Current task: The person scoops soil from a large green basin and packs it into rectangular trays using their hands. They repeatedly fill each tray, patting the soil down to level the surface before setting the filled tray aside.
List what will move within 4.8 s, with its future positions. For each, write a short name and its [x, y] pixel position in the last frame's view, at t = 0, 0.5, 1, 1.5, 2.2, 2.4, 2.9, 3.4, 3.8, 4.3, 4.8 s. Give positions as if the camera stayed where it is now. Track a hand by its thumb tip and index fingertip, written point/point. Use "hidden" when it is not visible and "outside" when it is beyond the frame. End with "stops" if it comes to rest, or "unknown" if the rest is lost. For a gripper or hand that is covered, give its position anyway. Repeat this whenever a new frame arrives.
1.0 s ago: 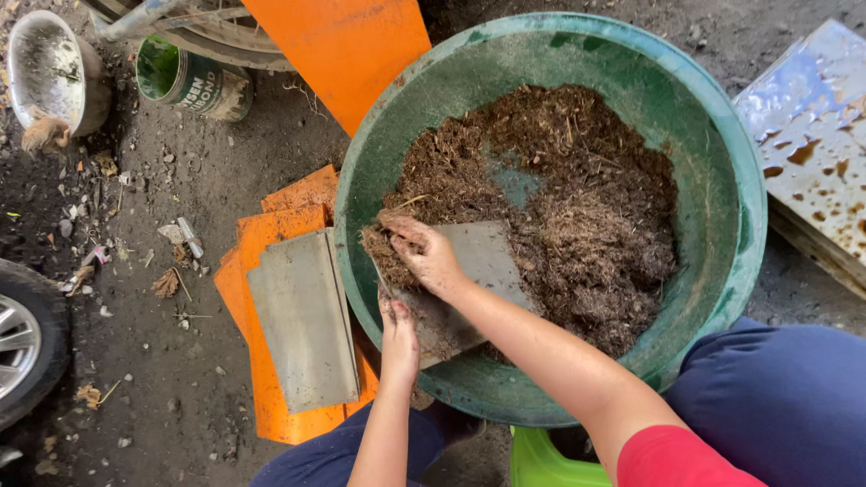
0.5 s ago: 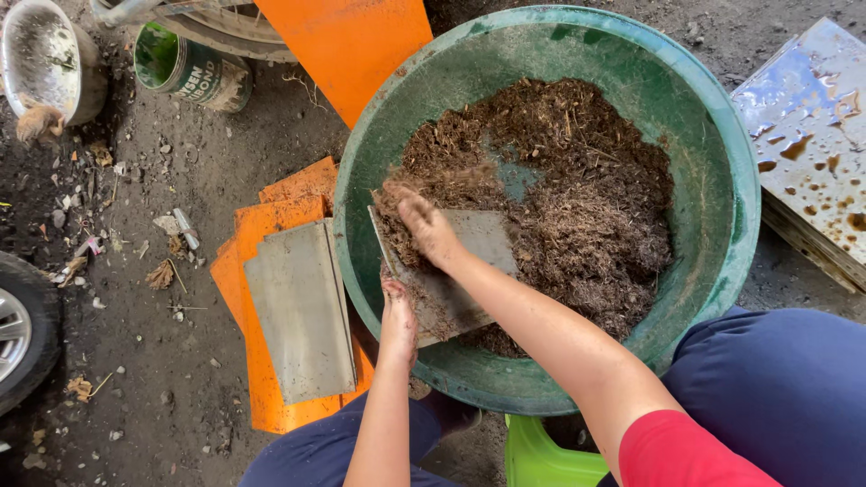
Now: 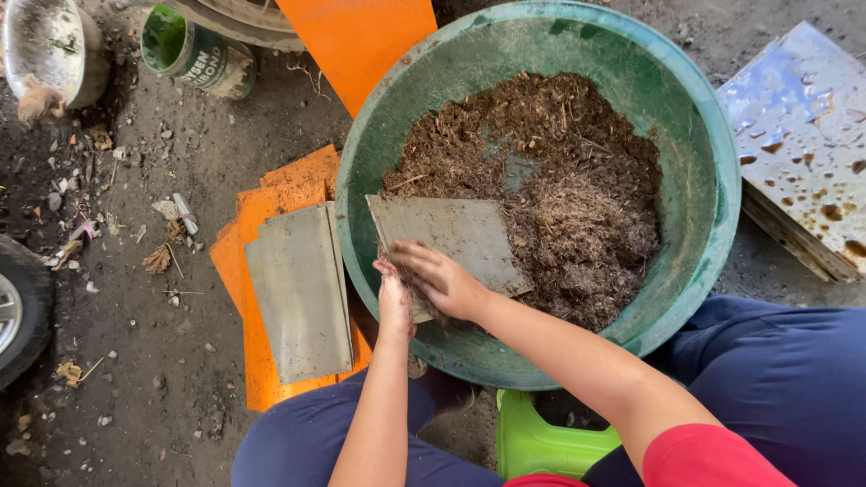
rectangular gray metal sheet: [448, 254] [434, 256] [438, 261] [438, 266] [431, 252] [478, 244] [491, 260] [481, 265] [477, 268] [484, 266] [481, 273]
left hand: [373, 258]/[392, 256] [376, 262]/[374, 253] [389, 270]/[373, 256] [392, 275]/[381, 270] [369, 279]/[357, 269] [424, 269]/[419, 258] [431, 285]/[429, 278] [426, 290]/[421, 283] [426, 295]/[421, 285] [426, 292]/[423, 284] [431, 299]/[423, 289]
right hand: [419, 283]/[396, 256] [473, 274]/[474, 247] [425, 218]/[423, 192] [515, 264]/[511, 236] [560, 237]/[565, 211] [539, 229]/[550, 200] [591, 216]/[581, 192] [580, 261]/[572, 232] [546, 278]/[548, 249] [482, 268]/[466, 250] [561, 198]/[548, 166]

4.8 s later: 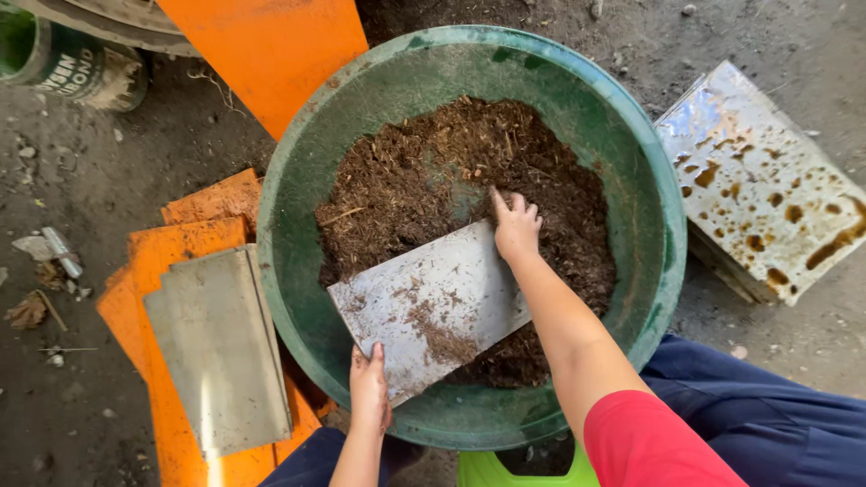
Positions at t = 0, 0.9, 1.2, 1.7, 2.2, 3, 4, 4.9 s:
rectangular gray metal sheet: [430, 308] [455, 288] [456, 281] [460, 279] [453, 280] [434, 270] [452, 254] [491, 292]
left hand: [378, 344]/[368, 331] [348, 315]/[362, 306] [343, 313]/[375, 309] [421, 313]/[382, 286] [385, 303]/[383, 294] [373, 297]/[371, 285] [445, 324]/[395, 256] [372, 316]/[374, 305]
right hand: [507, 225]/[493, 191] [375, 246]/[373, 221] [393, 321]/[381, 300] [367, 261]/[347, 239] [403, 265]/[404, 249] [495, 281]/[496, 269] [484, 288]/[472, 264] [435, 322]/[433, 297]

